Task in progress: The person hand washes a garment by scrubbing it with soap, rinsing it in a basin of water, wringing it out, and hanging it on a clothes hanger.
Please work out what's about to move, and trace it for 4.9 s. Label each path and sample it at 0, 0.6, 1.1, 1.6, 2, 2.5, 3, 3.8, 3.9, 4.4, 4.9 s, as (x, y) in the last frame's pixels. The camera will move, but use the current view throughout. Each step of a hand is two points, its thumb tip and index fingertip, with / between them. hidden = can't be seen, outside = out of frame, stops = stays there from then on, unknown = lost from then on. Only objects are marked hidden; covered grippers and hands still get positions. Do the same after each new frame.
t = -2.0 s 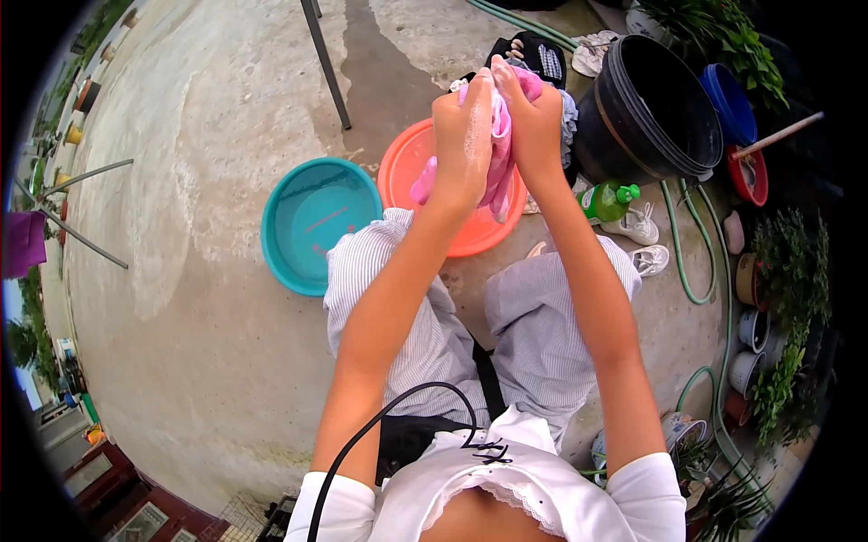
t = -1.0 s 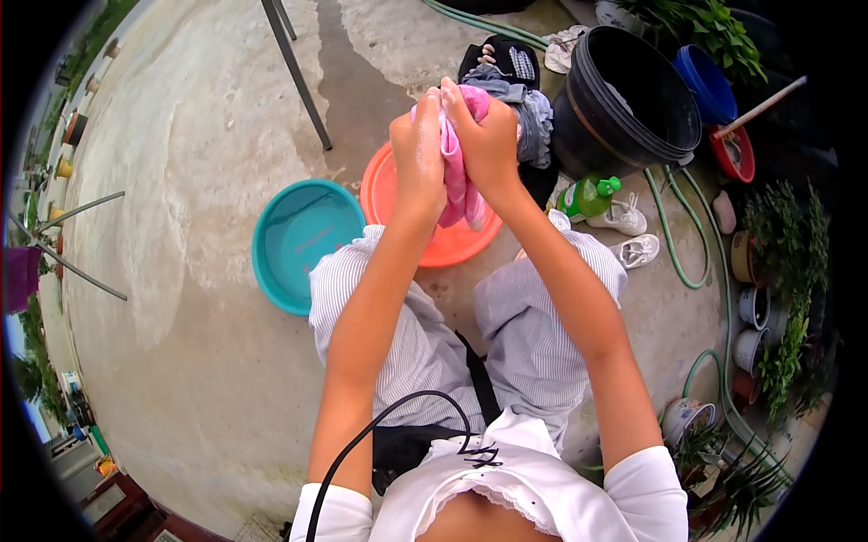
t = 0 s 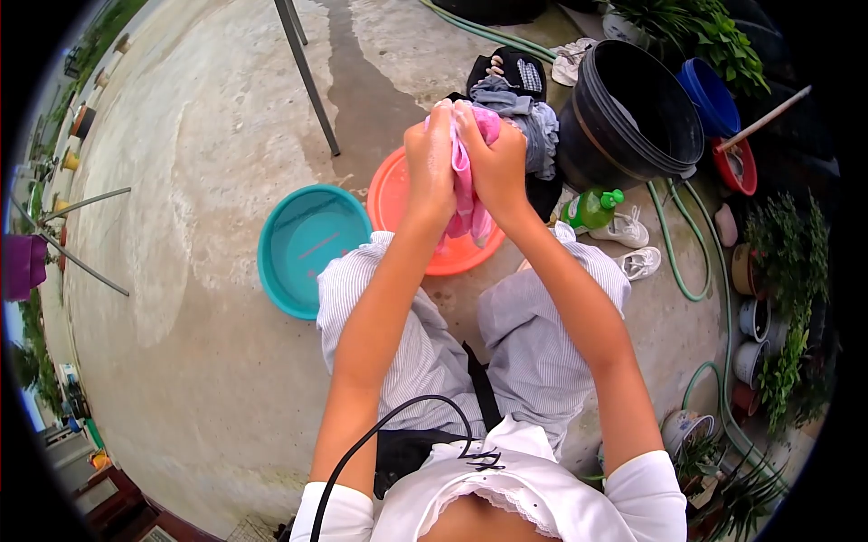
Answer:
pink floral garment: (465, 169) (461, 172) (456, 201) (449, 226) (443, 221) (445, 219) (440, 219) (445, 220) (442, 214) (412, 208) (439, 212)
left hand: (441, 105)/(467, 125) (441, 103)/(463, 125) (443, 151)/(446, 166) (434, 206)/(434, 204) (422, 192)/(430, 194) (415, 192)/(422, 195) (423, 186)/(428, 192) (413, 201)/(414, 200) (418, 191)/(422, 194) (430, 162)/(442, 174) (416, 197)/(420, 196)
right hand: (460, 111)/(464, 139) (457, 116)/(461, 141) (460, 152)/(461, 165) (459, 198)/(459, 197) (429, 179)/(438, 188) (445, 185)/(453, 188) (423, 180)/(432, 186) (453, 187)/(454, 187) (454, 170)/(451, 171) (434, 155)/(441, 171) (454, 188)/(456, 186)

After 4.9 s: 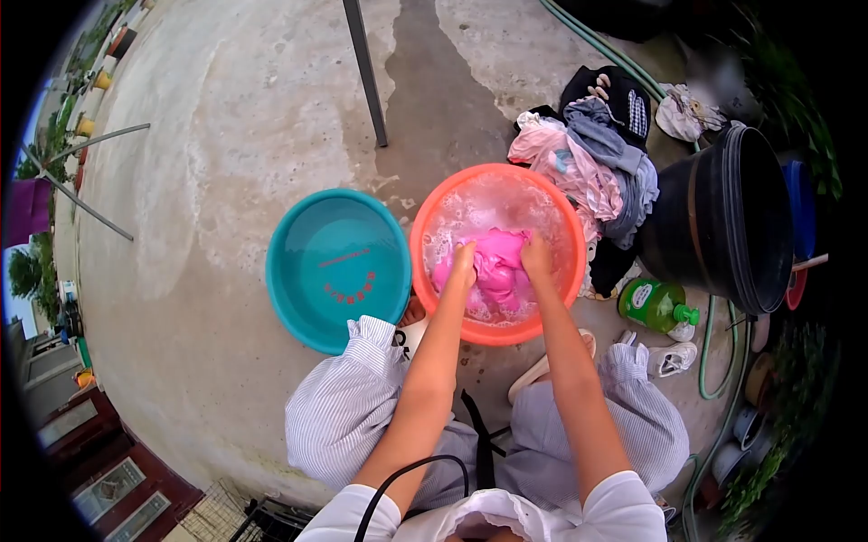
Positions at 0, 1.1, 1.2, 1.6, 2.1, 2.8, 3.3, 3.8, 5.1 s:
pink floral garment: (495, 264) (482, 292) (488, 304) (608, 369) (663, 383) (759, 434) (730, 243) (630, 252) (586, 315)
left hand: (472, 237)/(477, 236) (541, 249)/(542, 269) (556, 251)/(555, 273) (714, 266)/(662, 322) (371, 397)/(497, 334) (598, 345)/(518, 275) (693, 102)/(726, 95) (678, 240)/(692, 224) (601, 236)/(633, 258)
right hand: (521, 240)/(524, 237) (554, 231)/(535, 255) (567, 222)/(544, 245) (734, 325)/(708, 225) (747, 354)/(739, 316) unknown

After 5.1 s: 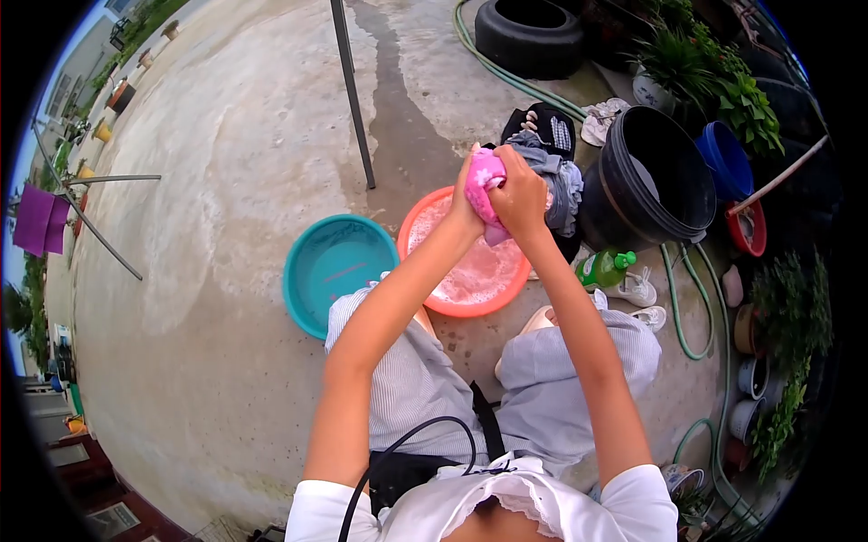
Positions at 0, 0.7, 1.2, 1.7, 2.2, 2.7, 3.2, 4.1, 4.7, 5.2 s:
pink floral garment: (484, 187) (465, 193) (496, 165) (501, 122) (398, 46) hidden hidden hidden hidden hidden
left hand: (480, 153)/(499, 158) (467, 166)/(477, 165) (462, 150)/(471, 148) (536, 173)/(526, 144) (365, 3)/(351, 1) unknown
right hand: (492, 176)/(497, 160) (469, 177)/(476, 173) (534, 129)/(524, 118) (533, 49)/(512, 29) (430, 25)/(428, 28) unknown

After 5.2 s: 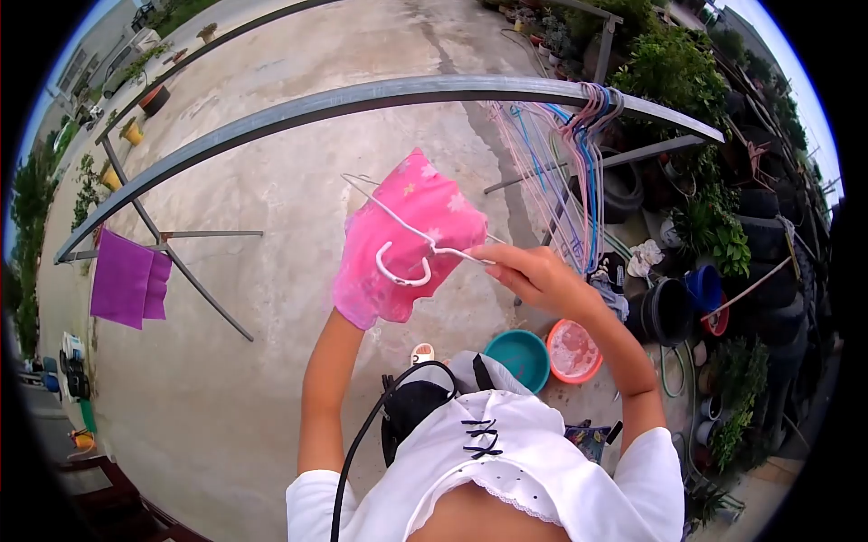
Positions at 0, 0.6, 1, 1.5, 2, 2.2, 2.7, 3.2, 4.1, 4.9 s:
pink floral garment: (406, 236) (493, 225) (463, 255) (463, 312) (470, 316) (461, 319) (456, 321) (496, 276) (475, 239) (485, 283)
pale wire clothes hanger: (434, 241) (407, 329) (465, 340) (499, 293) (524, 285) (534, 280) (568, 290) (495, 340) (505, 221) (491, 222)
left hand: (412, 239)/(425, 222) (482, 220)/(485, 203) (474, 238)/(478, 227) (464, 254)/(468, 248) (485, 280)/(488, 266) (488, 318)/(495, 289) (401, 326)/(430, 318) (501, 286)/(523, 275) (475, 265)/(482, 257) (468, 256)/(469, 253)
right hand: (492, 274)/(476, 253) (453, 401)/(429, 409) (485, 348)/(513, 341) (535, 277)/(554, 291) (570, 259)/(586, 279) (591, 255)/(602, 277) (624, 274)/(624, 294) (533, 371)/(553, 365) (527, 199)/(525, 226) (524, 212)/(533, 243)

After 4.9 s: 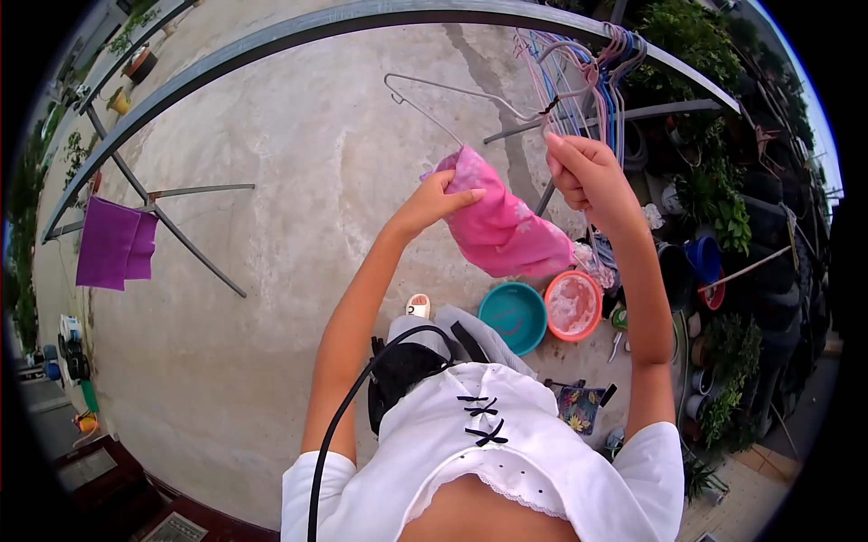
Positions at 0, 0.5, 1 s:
pink floral garment: (499, 221) (458, 191) (460, 116)
pale wire clothes hanger: (515, 146) (537, 164) (521, 123)
left hand: (481, 190)/(481, 188) (407, 133)/(395, 128) (487, 173)/(484, 161)
right hand: (553, 137)/(562, 173) (588, 156)/(590, 190) (551, 98)/(547, 129)

